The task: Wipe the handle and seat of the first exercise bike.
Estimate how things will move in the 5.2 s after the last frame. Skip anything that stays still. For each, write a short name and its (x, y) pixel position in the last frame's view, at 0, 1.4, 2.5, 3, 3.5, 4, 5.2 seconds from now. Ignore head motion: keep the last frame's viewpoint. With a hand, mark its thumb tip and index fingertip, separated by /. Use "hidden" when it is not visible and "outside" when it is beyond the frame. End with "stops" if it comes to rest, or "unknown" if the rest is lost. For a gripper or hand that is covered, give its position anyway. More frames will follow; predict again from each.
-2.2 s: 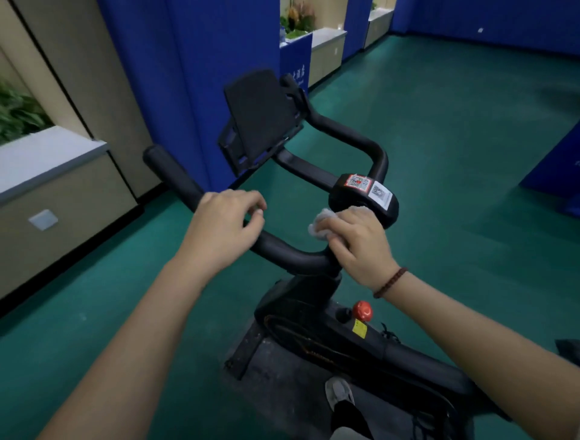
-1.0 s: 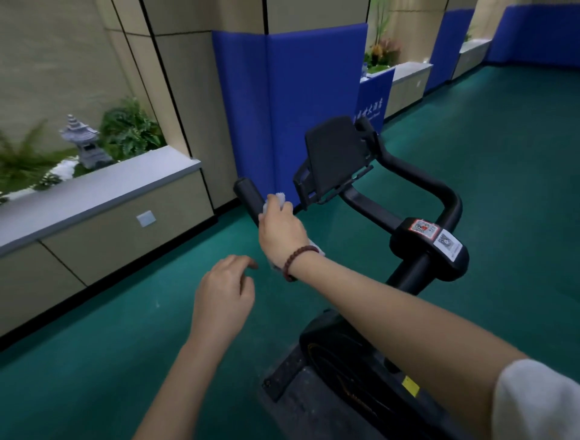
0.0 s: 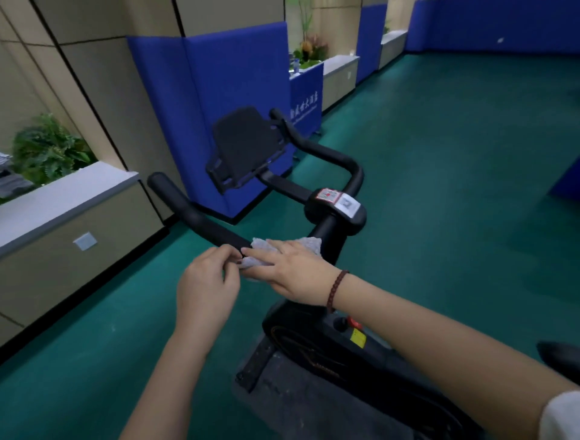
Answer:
gray cleaning cloth: (276, 250) outside outside outside outside outside outside
left hand: (230, 263)/(239, 261) outside (579, 378)/(578, 344) outside outside/(573, 340) (551, 341)/(543, 317) outside
right hand: (275, 278)/(243, 266) outside outside outside outside/(573, 338) (568, 335)/(549, 326) outside

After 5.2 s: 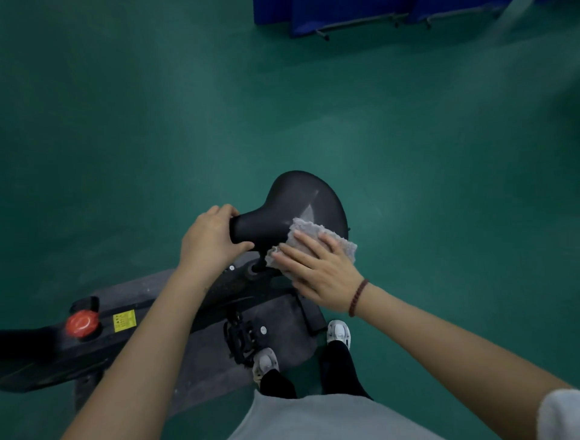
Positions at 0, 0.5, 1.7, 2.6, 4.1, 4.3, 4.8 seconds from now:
gray cleaning cloth: (311, 241) (289, 211) (318, 149) (325, 236) (215, 252) (231, 247) (242, 221)
left hand: (254, 241)/(237, 216) (254, 240)/(236, 216) (252, 241)/(235, 215) (247, 242)/(235, 214) (213, 220)/(222, 214) (228, 226)/(233, 226) (263, 228)/(239, 216)
right hand: (294, 274)/(278, 248) (290, 201)/(279, 188) (321, 146)/(309, 139) (307, 261)/(314, 224) (201, 221)/(199, 228) (243, 198)/(239, 200) (299, 191)/(294, 174)

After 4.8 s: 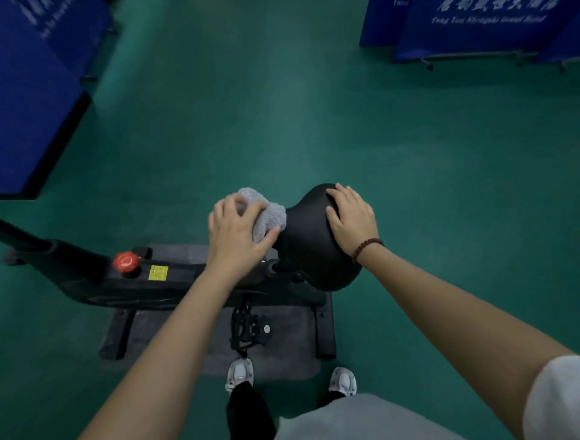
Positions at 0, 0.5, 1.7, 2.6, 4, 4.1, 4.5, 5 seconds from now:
gray cleaning cloth: (263, 214) (287, 237) (303, 265) (330, 279) (205, 244) (203, 273) (264, 210) (230, 255)
left hand: (277, 225)/(263, 210) (314, 251)/(312, 226) (309, 271)/(303, 262) (330, 282)/(336, 287) (176, 220)/(184, 208) (173, 214)/(185, 207) (214, 215)/(225, 207) (188, 249)/(198, 245)
right hand: (328, 203)/(329, 187) (330, 203)/(329, 187) (328, 205)/(328, 189) (340, 192)/(330, 188) (213, 254)/(215, 241) (198, 259)/(201, 252) (269, 200)/(279, 219) (218, 241)/(238, 250)

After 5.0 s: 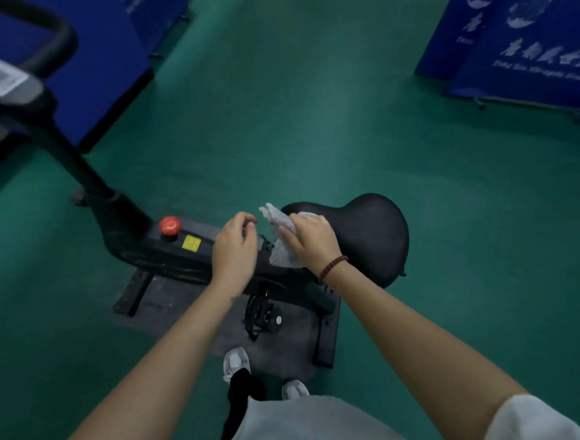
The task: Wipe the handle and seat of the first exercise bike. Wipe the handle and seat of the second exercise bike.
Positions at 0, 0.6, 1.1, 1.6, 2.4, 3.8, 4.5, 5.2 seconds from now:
gray cleaning cloth: (283, 236) (55, 400) hidden hidden hidden hidden hidden hidden
left hand: (248, 222)/(255, 221) outside unknown
right hand: (277, 221)/(289, 234) (29, 391)/(65, 378) unknown

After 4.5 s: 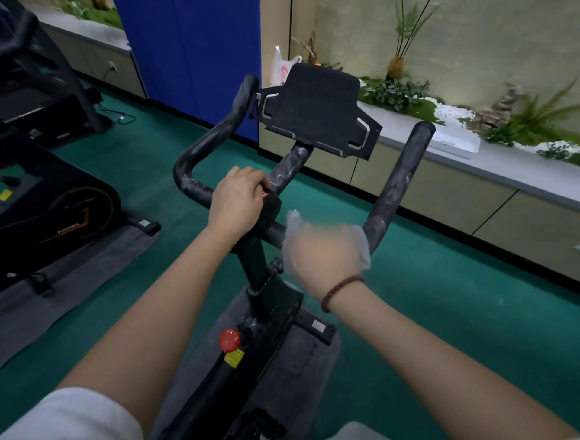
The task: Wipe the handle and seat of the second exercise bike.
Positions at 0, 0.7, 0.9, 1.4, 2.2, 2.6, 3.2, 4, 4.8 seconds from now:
gray cleaning cloth: (317, 236) (351, 244) (375, 209) (363, 225) (402, 146) (404, 136) (392, 188) (317, 184) (280, 165)
left hand: (253, 185)/(265, 186) (254, 184)/(267, 186) (253, 185)/(267, 186) (264, 178)/(266, 185) (263, 177)/(265, 184) (263, 177)/(264, 184) (264, 179)/(264, 188) (246, 181)/(260, 178) (244, 180)/(253, 179)
right hand: (295, 239)/(310, 253) (349, 230)/(348, 240) (378, 193)/(373, 203) (356, 220)/(353, 231) (408, 118)/(415, 139) (416, 113)/(425, 121) (361, 187)/(368, 206) (322, 158)/(323, 176) (284, 180)/(274, 162)

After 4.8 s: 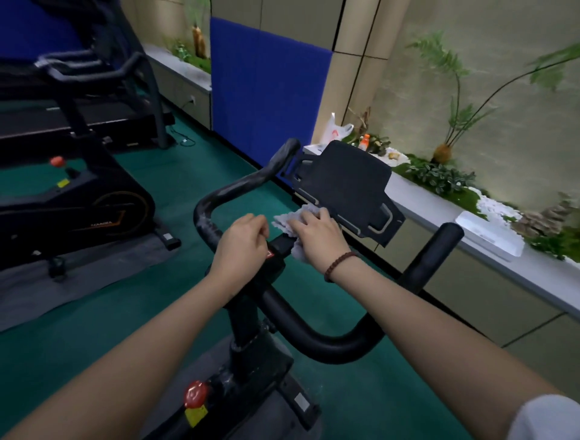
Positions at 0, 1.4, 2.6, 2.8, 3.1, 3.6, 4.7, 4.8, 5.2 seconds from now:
gray cleaning cloth: (295, 227) (282, 247) (235, 262) (224, 226) (226, 255) (232, 238) (216, 204) (217, 204) (221, 201)
left hand: (254, 235)/(263, 236) (252, 236)/(259, 239) (180, 223)/(198, 224) (173, 210)/(189, 208) (221, 221)/(234, 212) (237, 229)/(249, 234) (214, 199)/(222, 210) (216, 199)/(227, 206) (213, 187)/(211, 182)
right hand: (295, 243)/(290, 222) (280, 261)/(272, 242) (194, 289)/(187, 284) (227, 228)/(225, 200) (234, 211)/(240, 190) (329, 219)/(329, 209) (310, 223)/(309, 212) (309, 224)/(308, 212) (282, 203)/(282, 190)

